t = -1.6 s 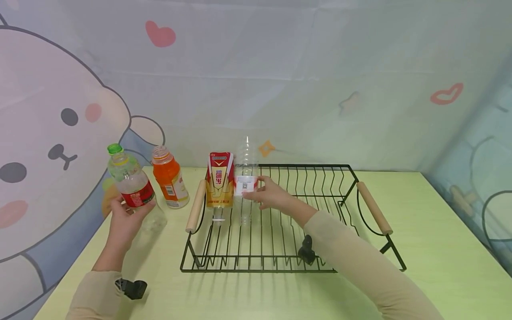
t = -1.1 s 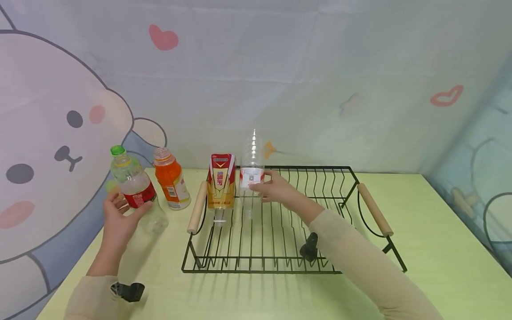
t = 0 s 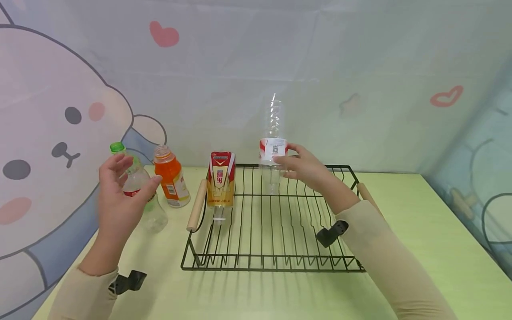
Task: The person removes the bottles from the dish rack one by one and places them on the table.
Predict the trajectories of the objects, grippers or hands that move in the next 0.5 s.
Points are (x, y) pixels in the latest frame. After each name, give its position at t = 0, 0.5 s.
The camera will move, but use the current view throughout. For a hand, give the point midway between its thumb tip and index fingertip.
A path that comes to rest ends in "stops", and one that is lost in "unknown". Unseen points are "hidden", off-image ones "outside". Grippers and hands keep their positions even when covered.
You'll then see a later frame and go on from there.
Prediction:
left hand: (147, 165) (168, 163)

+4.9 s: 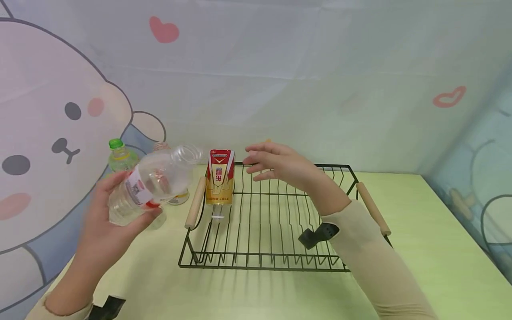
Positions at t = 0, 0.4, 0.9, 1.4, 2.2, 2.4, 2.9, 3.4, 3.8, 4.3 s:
clear water bottle with red and white label: hidden (113, 182) (80, 188) (85, 200) (100, 213) stops
bottle with gold and red label: (220, 183) (220, 183) (220, 183) (220, 183) (220, 183) (220, 183) (221, 183) (222, 182) (227, 170) (233, 161)

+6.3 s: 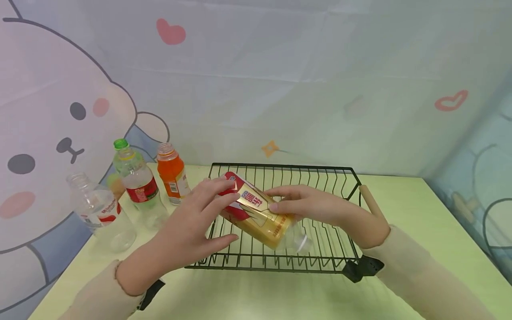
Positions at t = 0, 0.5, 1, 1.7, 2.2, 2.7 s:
bottle with gold and red label: hidden (264, 231) (265, 236) (260, 243) (247, 224) (193, 190)

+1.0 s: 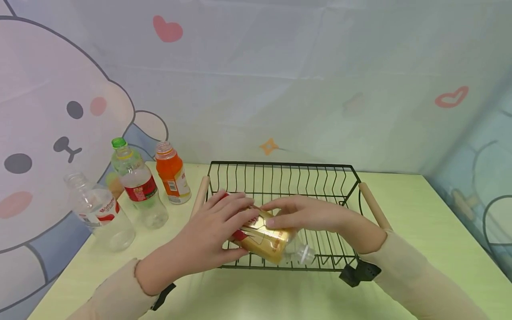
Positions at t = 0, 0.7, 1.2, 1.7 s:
bottle with gold and red label: (264, 235) (259, 242) (246, 223) (192, 189)
left hand: (253, 228) (251, 231) (238, 217) (199, 195)
right hand: (261, 213) (258, 216) (266, 196) (287, 191)

